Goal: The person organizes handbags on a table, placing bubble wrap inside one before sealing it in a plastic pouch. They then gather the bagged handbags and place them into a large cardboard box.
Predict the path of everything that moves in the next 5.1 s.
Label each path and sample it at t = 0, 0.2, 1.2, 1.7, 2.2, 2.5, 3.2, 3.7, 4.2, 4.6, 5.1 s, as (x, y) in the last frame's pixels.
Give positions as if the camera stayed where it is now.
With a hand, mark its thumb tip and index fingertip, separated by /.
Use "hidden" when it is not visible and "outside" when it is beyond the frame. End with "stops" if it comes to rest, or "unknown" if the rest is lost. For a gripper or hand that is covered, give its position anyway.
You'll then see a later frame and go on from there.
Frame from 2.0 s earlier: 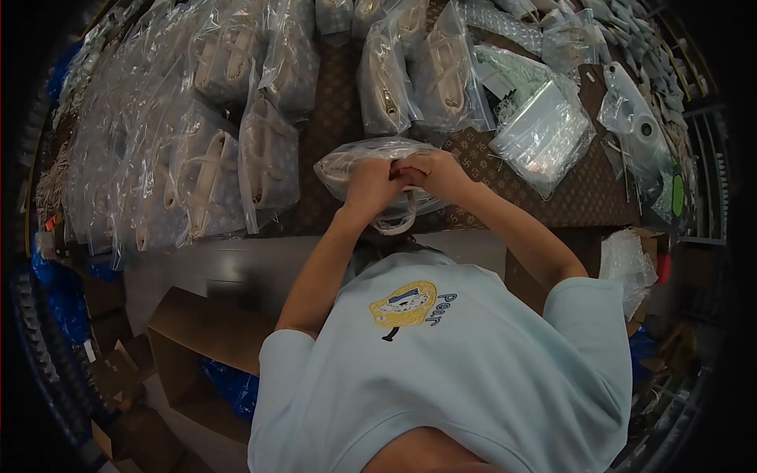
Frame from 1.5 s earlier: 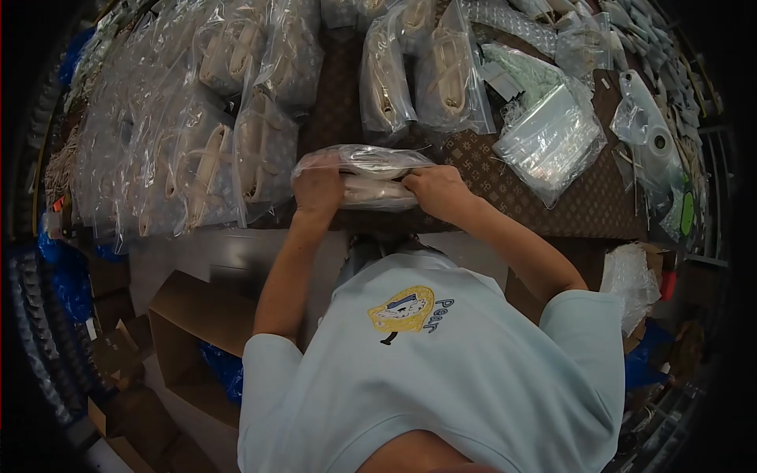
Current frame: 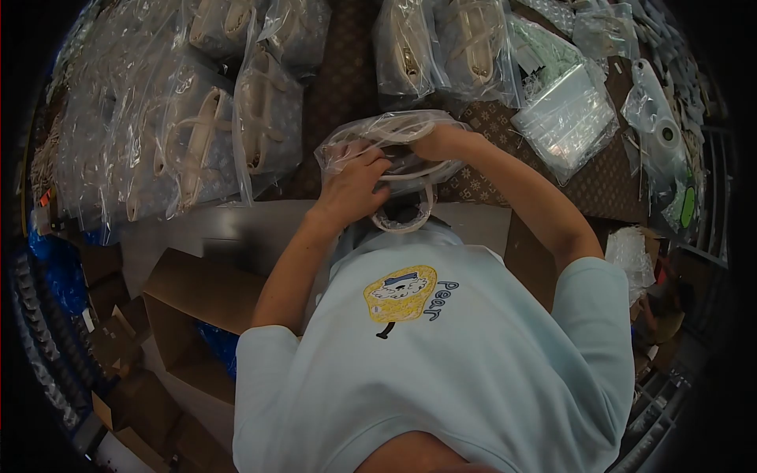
cream handbag in clear pouch: (392, 156) (391, 158) (390, 160) (395, 184) (483, 139) (411, 153) (417, 153) (421, 149) (447, 144) stops
bubble wrap stuffing: hidden hidden (377, 157) (403, 133) (347, 134) (334, 225) (387, 207) (392, 205) (314, 150) (398, 104) (497, 75)
coiled strap with gold chain: hidden hidden hidden hidden hidden hidden hidden (559, 101) (521, 101) stops
left hand: (384, 187)/(387, 164) (383, 192)/(387, 174) (365, 164)/(368, 130) (373, 172)/(360, 122) (382, 206)/(334, 117) (298, 219)/(338, 160) (374, 210)/(389, 163) (369, 216)/(389, 158) (314, 173)/(296, 127) (421, 144)/(346, 76) (480, 242)/(469, 131)
right hand: (402, 141)/(391, 135) (403, 150)/(394, 139) (395, 162)/(380, 143) (447, 147)/(440, 114) (395, 174)/(385, 103) (430, 173)/(410, 152) (411, 156)/(401, 140) (590, 109)/(585, 89) (572, 95)/(572, 60) (448, 138)/(474, 63) (461, 190)/(470, 109)

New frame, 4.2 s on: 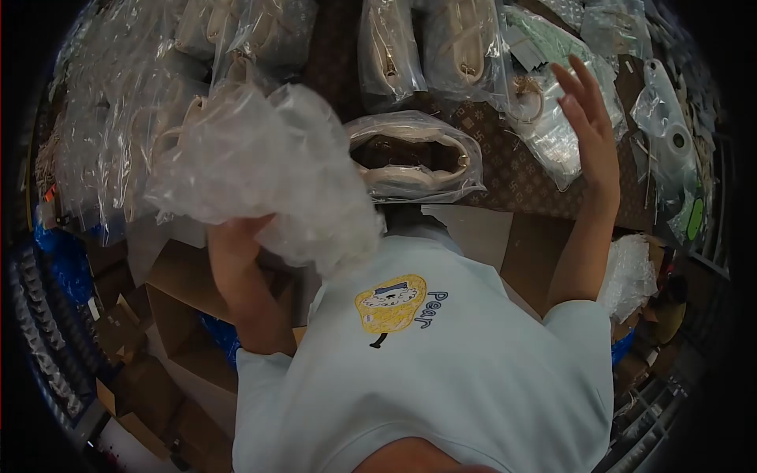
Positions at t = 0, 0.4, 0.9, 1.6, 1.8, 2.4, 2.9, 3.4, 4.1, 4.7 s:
cream handbag in clear pouch: (412, 160) (412, 160) (412, 160) (354, 170) (343, 135) (385, 164) (378, 160) (380, 161) (380, 163) (374, 155)
bubble wrap stuffing: (270, 171) (346, 124) (454, 87) (434, 83) (356, 203) hidden hidden hidden hidden hidden
left hand: (267, 198)/(256, 146) (358, 174)/(292, 96) (424, 280)/(402, 165) (378, 229)/(379, 217) (363, 192)/(369, 167) (368, 199)/(362, 180) (327, 172)/(322, 158) (332, 150)/(322, 136) (333, 143)/(327, 138) (317, 99)/(328, 103)
right hand: (565, 101)/(571, 59) (403, 159)/(443, 67) (409, 221)/(423, 127) (469, 98)/(462, 66) (422, 209)/(392, 186) (388, 150)/(382, 140) (373, 138)/(368, 125) (367, 167)/(356, 154) (377, 179)/(365, 160) (329, 131)/(338, 139)

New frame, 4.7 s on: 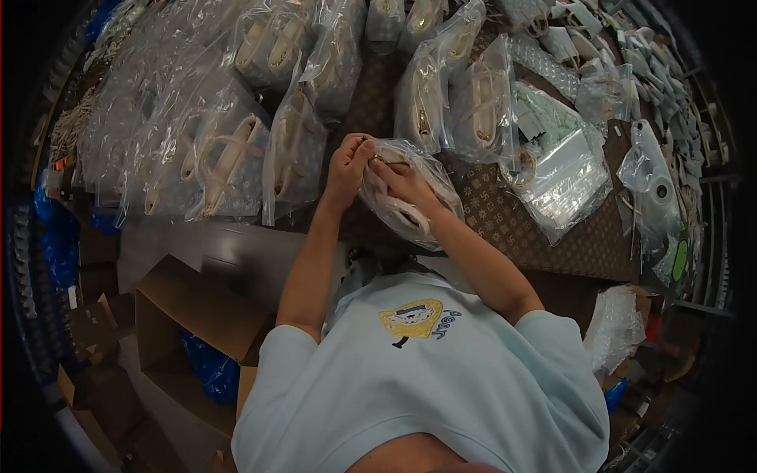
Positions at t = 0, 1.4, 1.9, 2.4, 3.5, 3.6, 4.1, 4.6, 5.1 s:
cream handbag in clear pouch: (408, 195) (394, 186) (383, 186) (387, 190) (390, 191) (389, 189) (382, 193) (394, 192) (387, 196)
left hand: (368, 142)/(375, 148) (339, 148)/(341, 149) (333, 172)/(321, 157) (331, 164)/(326, 164) (317, 194)/(314, 186) (310, 185)/(306, 185) (298, 186)/(296, 186) (312, 205)/(312, 198) (452, 192)/(456, 169)
right hand: (370, 172)/(373, 181) (440, 214)/(438, 213) (402, 195)/(402, 172) (447, 175)/(450, 166) (483, 188)/(485, 185) (489, 182)/(490, 179) (490, 180)/(490, 167) (484, 189)/(488, 181) (479, 189)/(484, 185)

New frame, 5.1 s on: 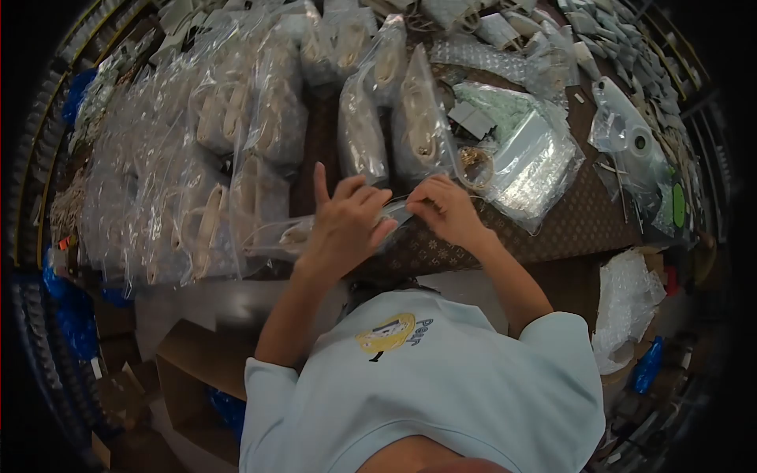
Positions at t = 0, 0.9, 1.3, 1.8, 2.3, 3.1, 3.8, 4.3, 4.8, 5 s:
cream handbag in clear pouch: (331, 234) (348, 237) (334, 239) (356, 236) (329, 178) (315, 107) stops
cream handbag in clear pouch: (362, 136) (362, 136) (362, 136) (362, 136) (362, 136) (362, 136) (323, 191) (276, 190) hidden hidden
cream handbag in clear pouch: (422, 124) (422, 124) (422, 124) (422, 124) (422, 124) (422, 124) (379, 227) (328, 184) (336, 183) (337, 190)
left hand: (383, 218)/(380, 196) (297, 229)/(294, 229) (243, 236)/(241, 237) (263, 257)/(263, 252) (341, 223)/(312, 181) (404, 168)/(357, 126) (289, 239)/(288, 234) (281, 249)/(262, 233) (402, 250)/(401, 228) (452, 197)/(438, 174)
right hand: (413, 207)/(416, 202) (430, 207)/(435, 204) (428, 218)/(436, 217) (409, 261)/(406, 215) (327, 233)/(331, 209) (420, 135)/(427, 136) (400, 256)/(403, 259) (330, 210)/(336, 202) (381, 217)/(393, 190) (516, 189)/(545, 184)

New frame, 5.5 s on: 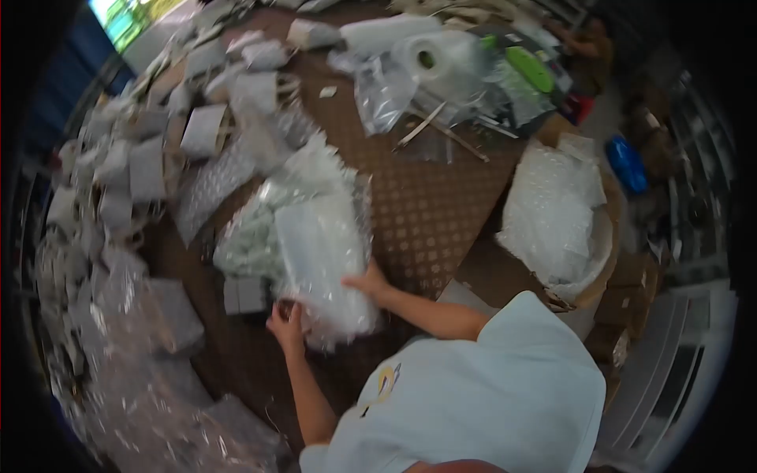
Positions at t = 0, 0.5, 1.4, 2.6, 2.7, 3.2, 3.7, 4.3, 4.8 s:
coiled strap with gold chain: (296, 313) (367, 238) hidden hidden hidden hidden (422, 213) stops
stack of clear plastic pouches: (326, 266) (381, 197) (416, 142) stops
bag of pale green packets: (255, 236) (255, 236) (310, 199) (342, 176) stops
dark green tags: (220, 306) (220, 306) (220, 306) (282, 229) (279, 228) (286, 227) stops
cream handbag in clear pouch: (270, 136) (270, 136) (270, 136) (270, 136) (270, 136) (267, 133) (250, 248) (253, 364) (258, 372)
left hand: (296, 304)/(283, 305) (370, 242)/(339, 237) (215, 298)/(210, 298) (285, 213)/(274, 204) (300, 210)/(292, 201) (259, 288)/(249, 282) (241, 296)/(241, 292) (278, 384)/(250, 388) (278, 425)/(253, 405)
right hand: (342, 280)/(357, 252) (402, 197)/(399, 188) (290, 250)/(279, 239) (292, 172)/(296, 135) (271, 167)/(274, 128) (280, 140)/(290, 130) (269, 254)/(269, 236) (312, 382)/(295, 380) (258, 389)/(238, 352)

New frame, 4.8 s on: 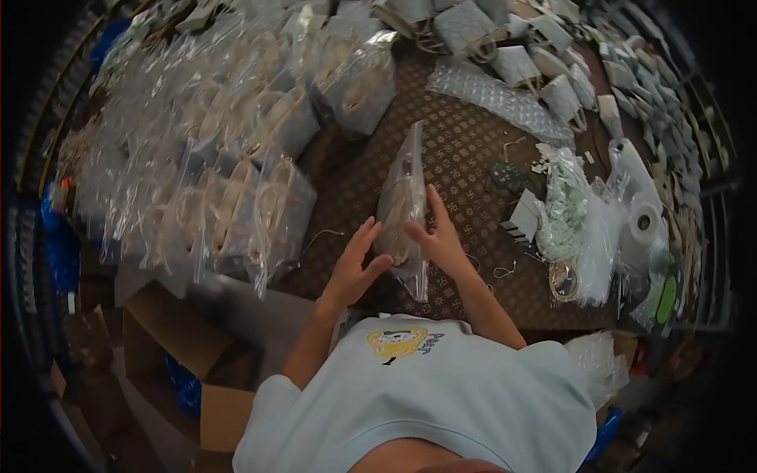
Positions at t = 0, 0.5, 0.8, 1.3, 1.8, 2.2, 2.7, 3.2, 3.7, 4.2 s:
cream handbag in clear pouch: (403, 213) (350, 195) (355, 203) (314, 205) (327, 212) (328, 213) (328, 213) (328, 213) (293, 226) (306, 217)
left hand: (393, 262)/(378, 223) (365, 254)/(337, 212) (361, 241)/(340, 215) (314, 229)/(296, 219) (333, 207)/(295, 184) (392, 222)/(374, 194) (276, 265)/(238, 254) (172, 283)/(155, 277) (177, 308)/(166, 291) (288, 231)/(276, 213)
right hand: (409, 222)/(430, 186) (353, 227)/(346, 222) (384, 212)/(385, 198) (338, 233)/(335, 222) (436, 234)/(429, 236) (432, 235)/(424, 236) (435, 230)/(429, 230) (420, 229)/(424, 225) (293, 199)/(314, 165) (279, 228)/(315, 174)

